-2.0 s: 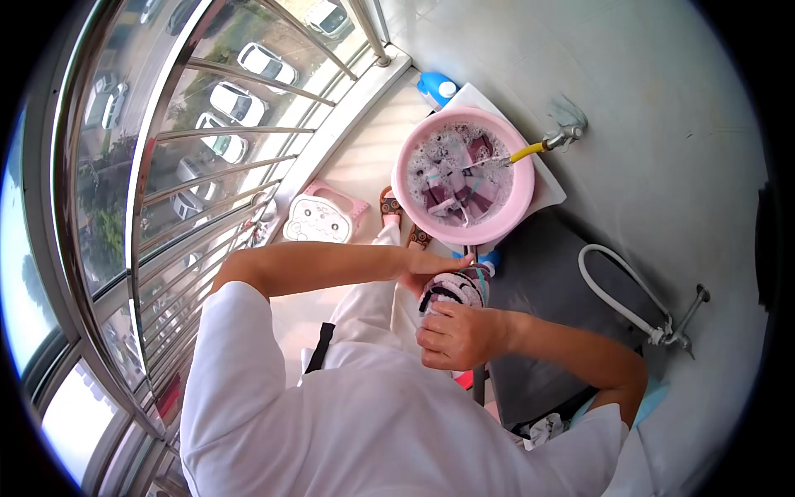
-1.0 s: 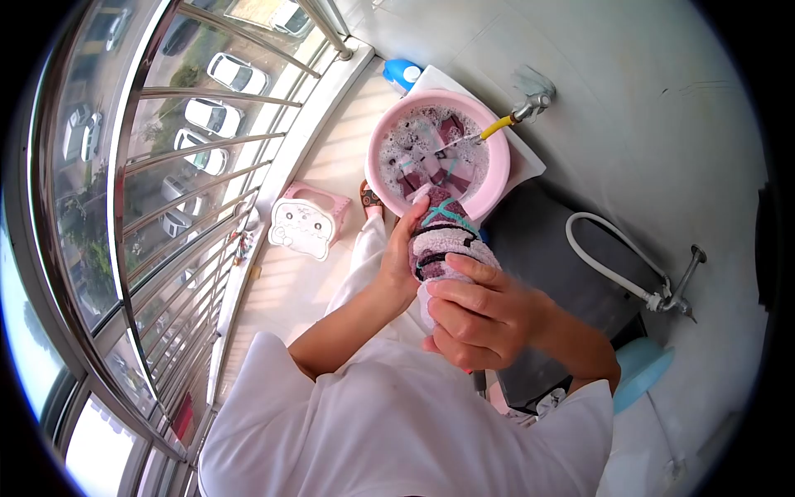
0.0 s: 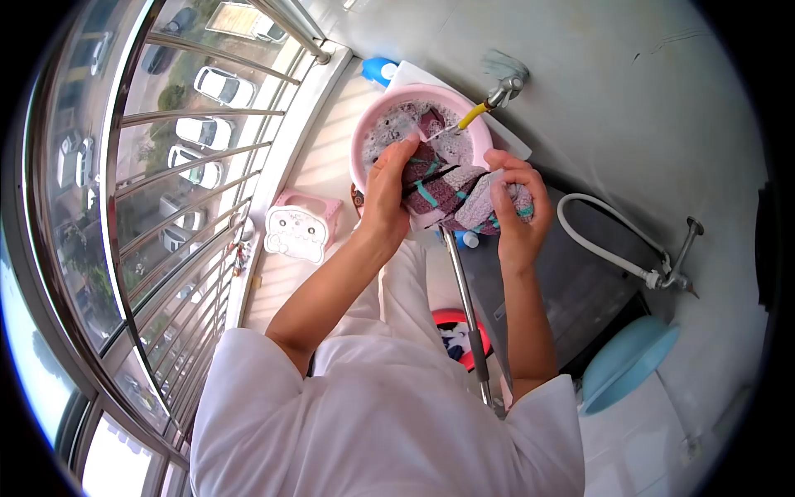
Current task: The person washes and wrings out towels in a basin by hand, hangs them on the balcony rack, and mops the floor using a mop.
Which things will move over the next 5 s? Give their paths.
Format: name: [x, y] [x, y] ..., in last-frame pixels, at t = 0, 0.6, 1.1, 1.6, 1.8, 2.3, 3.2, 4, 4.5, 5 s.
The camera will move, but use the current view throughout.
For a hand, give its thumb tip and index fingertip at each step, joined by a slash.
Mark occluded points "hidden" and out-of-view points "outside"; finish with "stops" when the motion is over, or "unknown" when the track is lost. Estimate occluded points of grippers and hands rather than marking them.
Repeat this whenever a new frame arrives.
purple plaid towel: [462, 196] [387, 264] [461, 298] [451, 264] [447, 262] [453, 253] [460, 263] [300, 313] [258, 402] [259, 459]
left hand: [412, 142]/[419, 146] [348, 205]/[427, 206] [419, 329]/[428, 291] [472, 357]/[463, 340] [470, 349]/[471, 335] [479, 334]/[476, 325] [485, 338]/[485, 328] [264, 312]/[263, 301] [261, 414]/[230, 405] [268, 460]/[264, 459]
right hand: [499, 189]/[505, 179] [390, 371]/[406, 364] [600, 267]/[566, 255] [472, 195]/[482, 228] [452, 194]/[467, 220] [435, 198]/[450, 218] [439, 214]/[455, 231] [379, 217]/[379, 199] [258, 387]/[248, 374] [251, 455]/[241, 455]

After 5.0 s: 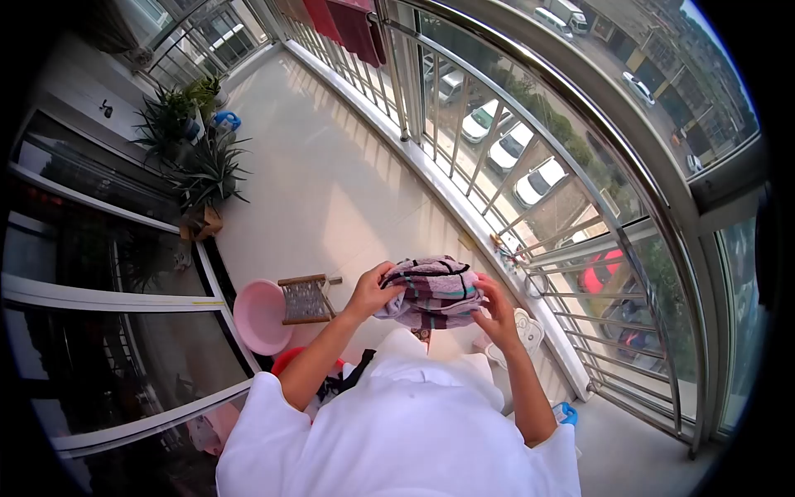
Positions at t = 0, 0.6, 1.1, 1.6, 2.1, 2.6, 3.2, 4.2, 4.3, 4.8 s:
purple plaid towel: [431, 292] [365, 182] [328, 113] [291, 89] [318, 80] [305, 83] [322, 69] [427, 50] [442, 60] [444, 75]
left hand: [404, 291]/[403, 277] [365, 182]/[357, 180] [278, 137]/[277, 135] [268, 89]/[271, 70] [288, 70]/[294, 64] [277, 55]/[282, 56] [279, 49]/[285, 43] [391, 31]/[400, 14] [415, 37]/[424, 24] [438, 31]/[437, 32]
right hand: [472, 314]/[476, 284] [375, 169]/[378, 161] [360, 70]/[351, 63] [285, 60]/[292, 66] [304, 47]/[315, 43] [312, 58]/[314, 53] [322, 44]/[325, 35] [434, 49]/[438, 30] [463, 61]/[471, 40] [491, 63]/[499, 60]

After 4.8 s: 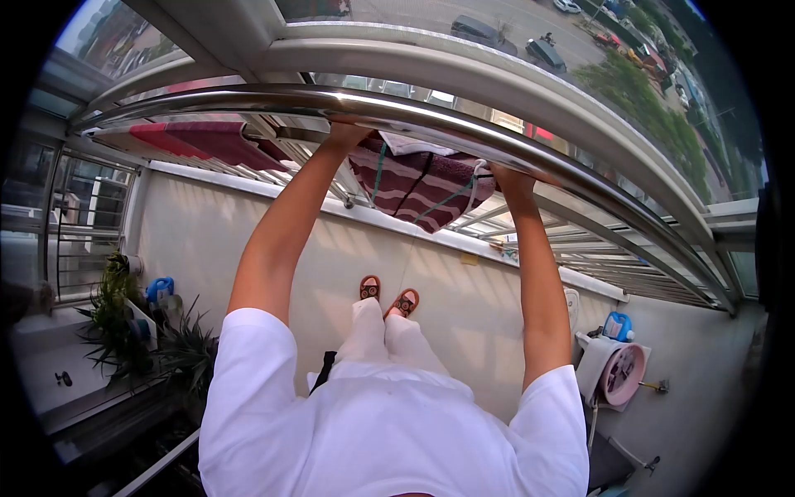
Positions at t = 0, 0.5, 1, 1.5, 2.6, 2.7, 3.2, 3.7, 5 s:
purple plaid towel: [420, 181] [420, 179] [423, 195] [391, 199] [375, 171] [374, 169] [387, 178] stops
left hand: [379, 119]/[373, 116] [351, 141]/[347, 134] [357, 183]/[356, 182] [329, 113]/[324, 107] [303, 160]/[300, 160] [306, 169]/[302, 168] [455, 297]/[451, 294] [554, 343]/[551, 339] [615, 372]/[614, 371]
right hand: [491, 150]/[500, 141] [457, 213]/[472, 202] [482, 234]/[479, 236] [501, 164]/[509, 157] [464, 209]/[470, 201] [472, 230]/[482, 220] [512, 436]/[516, 435] [554, 443]/[552, 442] [618, 405]/[617, 403]

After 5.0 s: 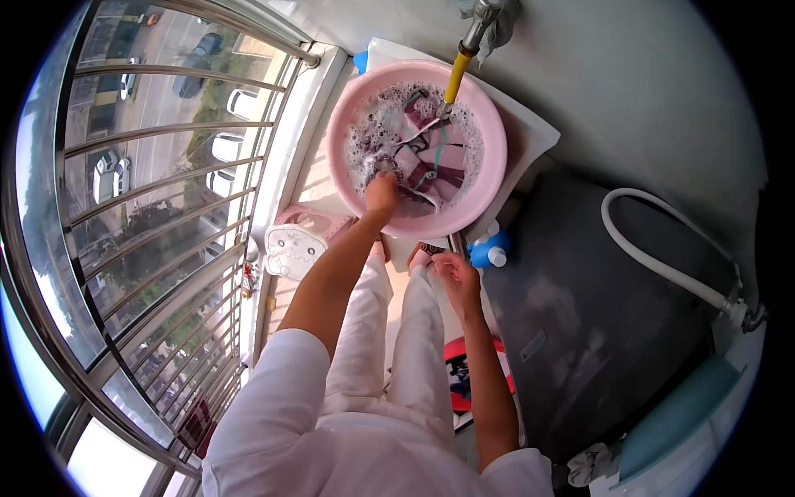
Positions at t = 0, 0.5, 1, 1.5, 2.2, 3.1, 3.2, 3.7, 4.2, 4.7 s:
purple plaid towel: [422, 155] [379, 152] [355, 238] [398, 150] [392, 149] [403, 120] [397, 128] [417, 138] [420, 150] [397, 147]
left hand: [394, 187]/[395, 183] [354, 211]/[349, 202] [310, 364]/[288, 356] [351, 127]/[351, 126] [391, 110]/[389, 119] [410, 109]/[398, 109] [408, 104]/[406, 108] [405, 119]/[409, 120] [403, 166]/[427, 170] [447, 191]/[431, 181]
right hand: [440, 264]/[437, 259] [420, 230]/[433, 199] [379, 210]/[396, 192] [442, 156]/[447, 145] [384, 183]/[383, 158] [418, 150]/[416, 119] [392, 162]/[392, 136] [439, 117]/[445, 128] [445, 164]/[455, 158] [441, 162]/[447, 154]

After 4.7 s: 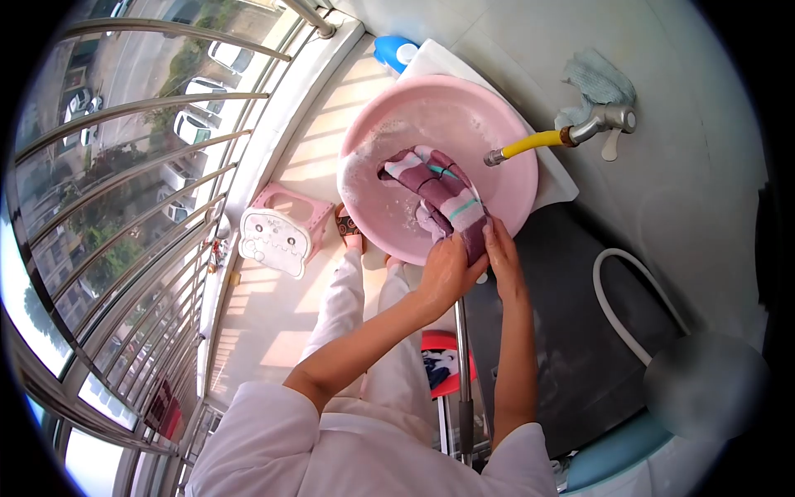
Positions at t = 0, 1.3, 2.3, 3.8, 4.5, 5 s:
purple plaid towel: [443, 199] [447, 185] [420, 187] [473, 240] [441, 250] [451, 224]
left hand: [481, 254]/[466, 237] [464, 170]/[447, 148] [445, 161]/[448, 168] [441, 226]/[455, 225] [404, 255]/[422, 248] [454, 257]/[438, 216]
right hand: [485, 227]/[485, 209] [449, 221]/[451, 194] [457, 175]/[458, 185] [564, 236]/[541, 216] [484, 183]/[462, 174] [449, 175]/[455, 177]

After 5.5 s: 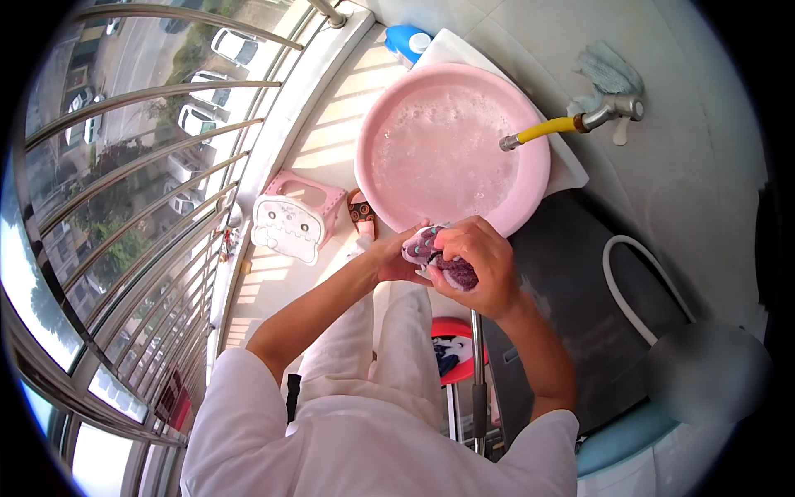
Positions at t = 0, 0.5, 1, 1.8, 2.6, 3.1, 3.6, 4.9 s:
purple plaid towel: [439, 255] [482, 264] [469, 284] [444, 321] [513, 274] [515, 261] [468, 252] [348, 288]
pink plastic basin: [452, 155] [452, 155] [452, 155] [452, 155] [452, 155] [452, 155] [452, 155] [428, 192]
left hand: [428, 219]/[449, 235] [465, 273]/[478, 243] [495, 360]/[506, 351] [453, 388]/[463, 379] [491, 320]/[491, 289] [493, 273]/[483, 246] [450, 239]/[435, 233] [338, 252]/[336, 229]
right hand: [439, 263]/[453, 254] [557, 246]/[537, 245] [477, 234]/[483, 251] [426, 268]/[438, 275] [544, 215]/[535, 228] [548, 221]/[537, 227] [510, 212]/[498, 215] [521, 165]/[528, 172]

